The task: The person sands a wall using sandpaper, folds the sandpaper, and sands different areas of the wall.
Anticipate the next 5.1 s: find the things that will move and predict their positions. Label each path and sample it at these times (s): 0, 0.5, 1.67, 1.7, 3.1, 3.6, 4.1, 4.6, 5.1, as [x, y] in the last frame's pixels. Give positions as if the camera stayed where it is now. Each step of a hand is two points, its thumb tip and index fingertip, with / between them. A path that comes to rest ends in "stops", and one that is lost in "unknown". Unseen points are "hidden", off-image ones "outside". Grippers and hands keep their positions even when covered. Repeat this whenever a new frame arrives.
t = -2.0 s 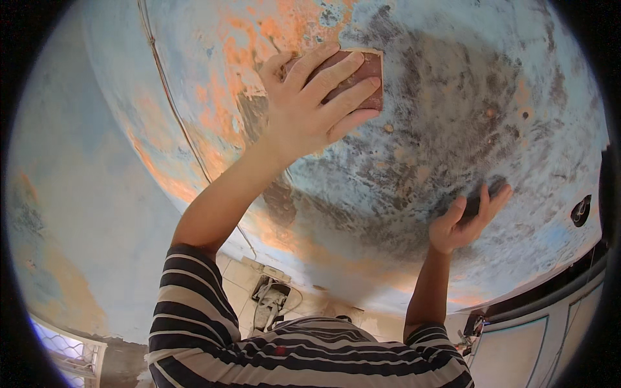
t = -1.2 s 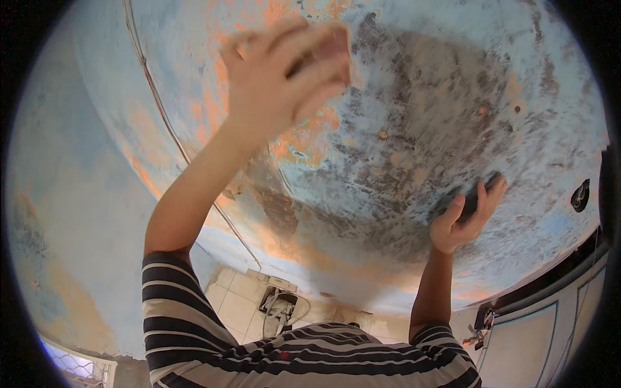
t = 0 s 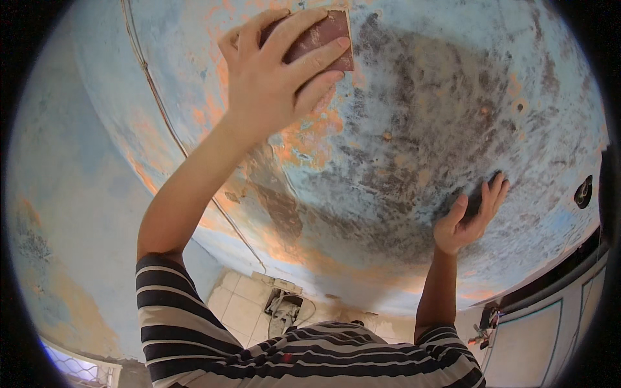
folded reddish-brown sandpaper: [312, 41] [337, 97] [353, 112] [369, 142] [436, 257] [389, 259] [336, 235] [327, 171] [375, 166]
left hand: [338, 81]/[345, 61] [346, 111]/[356, 101] [362, 133]/[382, 125] [374, 146]/[394, 139] [446, 266]/[443, 250] [408, 267]/[395, 250] [373, 247]/[350, 223] [365, 203]/[341, 170] [411, 214]/[392, 167]
right hand: [467, 195]/[486, 180] [448, 178]/[470, 155] [503, 215]/[520, 206] [505, 215]/[522, 206] [524, 238]/[532, 225] [491, 245]/[514, 226] [435, 229]/[468, 210] [441, 219]/[475, 214] [478, 235]/[503, 229]

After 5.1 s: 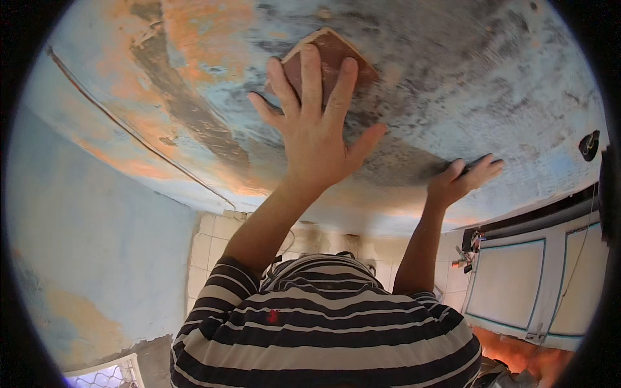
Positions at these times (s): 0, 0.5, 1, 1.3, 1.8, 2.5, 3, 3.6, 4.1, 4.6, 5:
folded reddish-brown sandpaper: [323, 72] [457, 114] [475, 135] [425, 161] [360, 116] [334, 147] [373, 136] [438, 167] [458, 138] [332, 132] [318, 138]
left hand: [379, 130]/[347, 71] [474, 167]/[471, 120] [494, 171]/[482, 134] [446, 176]/[440, 153] [392, 150]/[370, 112] [360, 170]/[343, 142] [408, 168]/[386, 136] [452, 185]/[445, 163] [470, 171]/[465, 144] [367, 150]/[342, 123] [346, 157]/[328, 123]
right hand: [464, 160]/[494, 157] [500, 173]/[525, 171] [507, 180]/[527, 173] [506, 178]/[525, 172] [432, 169]/[470, 159] [435, 166]/[467, 162] [503, 178]/[519, 173] unknown

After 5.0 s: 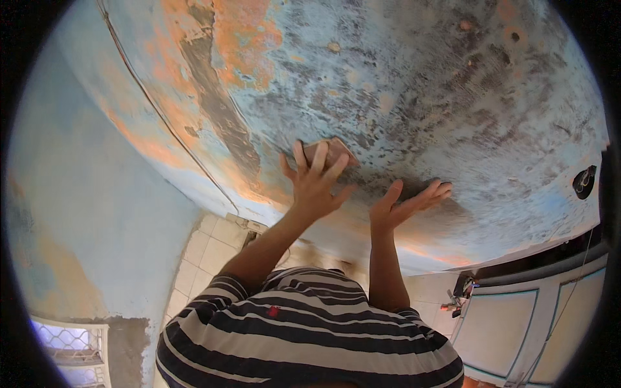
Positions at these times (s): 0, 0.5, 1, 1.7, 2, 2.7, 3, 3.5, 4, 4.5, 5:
folded reddish-brown sandpaper: [326, 155] [309, 108] [281, 77] [293, 101] [285, 92] [306, 103] [304, 92] [245, 62] [399, 22] [535, 129] [546, 135]
left hand: [348, 176]/[337, 142] [342, 143]/[335, 104] [334, 113]/[301, 71] [310, 115]/[310, 93] [308, 109]/[312, 90] [311, 113]/[325, 99] [307, 106]/[325, 95] [288, 77]/[293, 59] [426, 55]/[431, 34] [526, 140]/[543, 138] [538, 145]/[556, 139]
right hand: [397, 182]/[437, 180] [407, 187]/[443, 185] [462, 206]/[491, 204] [448, 206]/[478, 186] [444, 204]/[475, 187] [447, 190]/[479, 186] [443, 201]/[473, 199] [470, 209]/[496, 210] [518, 219]/[536, 222] [501, 222]/[521, 213] [533, 217]/[557, 207]

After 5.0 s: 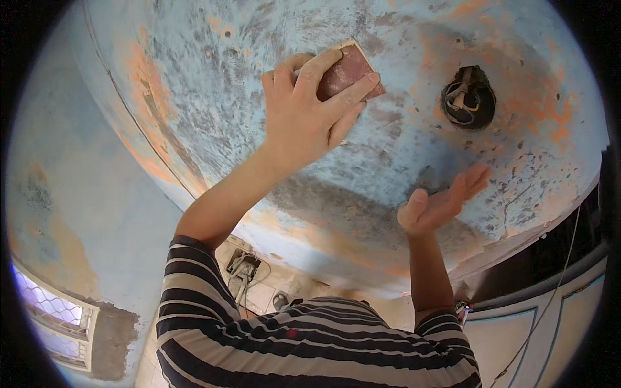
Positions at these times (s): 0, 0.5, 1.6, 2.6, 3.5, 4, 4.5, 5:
folded reddish-brown sandpaper: [345, 75] [341, 65] [319, 50] [341, 68] [335, 65] [290, 90] [240, 117] [222, 125]
left hand: [348, 91]/[364, 70] [338, 79]/[358, 58] [333, 77]/[352, 56] [345, 89]/[365, 68] [344, 89]/[360, 68] [312, 109]/[313, 88] [257, 129]/[255, 113] [224, 133]/[223, 119]
right hand: [421, 189]/[460, 168] [436, 185]/[474, 169] [432, 191]/[465, 170] [432, 185]/[456, 161] [436, 183]/[455, 160] [436, 184]/[456, 161] [369, 193]/[389, 176] [310, 169]/[336, 158]

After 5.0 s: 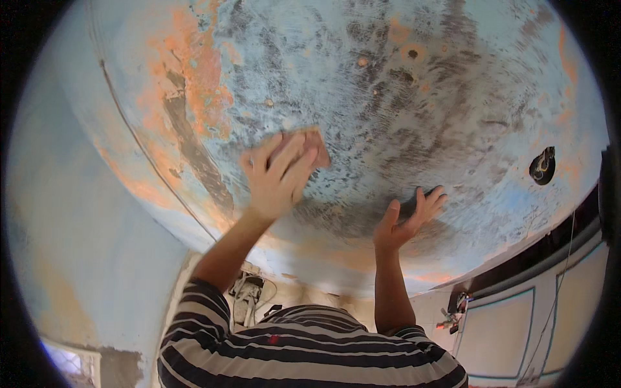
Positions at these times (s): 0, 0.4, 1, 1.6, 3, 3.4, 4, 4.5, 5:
folded reddish-brown sandpaper: [302, 151] [318, 197] [377, 235] [436, 257] [460, 275] [458, 282] [450, 282] [422, 267] [374, 248]
left hand: [303, 162]/[305, 144] [300, 204]/[310, 190] [362, 236]/[368, 218] [420, 259]/[419, 248] [447, 279]/[448, 274] [448, 276]/[447, 272] [440, 268]/[439, 268] [410, 275]/[408, 256] [358, 257]/[354, 236]
right hand: [398, 201]/[420, 189] [371, 225]/[384, 207] [384, 245]/[397, 232] [441, 267]/[453, 261] [464, 275]/[471, 265] [462, 280]/[474, 265] [455, 283]/[467, 265] [428, 278]/[438, 257] [392, 264]/[402, 245]

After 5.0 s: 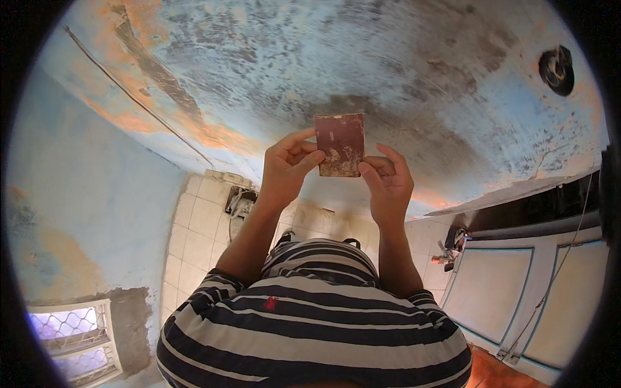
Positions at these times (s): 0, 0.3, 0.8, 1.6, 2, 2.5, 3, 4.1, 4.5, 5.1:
folded reddish-brown sandpaper: [340, 145] [299, 135] [262, 132] [266, 136] [321, 134] [388, 147] [381, 162] [191, 136] [181, 141] [185, 138]
left hand: [320, 155]/[316, 130] [281, 143]/[280, 120] [248, 140]/[250, 120] [251, 144]/[252, 124] [299, 142]/[298, 121] [364, 160]/[358, 138] [362, 176]/[351, 155] [188, 156]/[176, 137] stops
right hand: [361, 167]/[375, 146] [325, 147]/[333, 129] [281, 140]/[291, 118] [280, 156]/[285, 123] [344, 160]/[348, 124] [412, 173]/[413, 147] [408, 186]/[403, 163] [216, 156]/[214, 122] [197, 162]/[191, 131] [203, 159]/[205, 141]

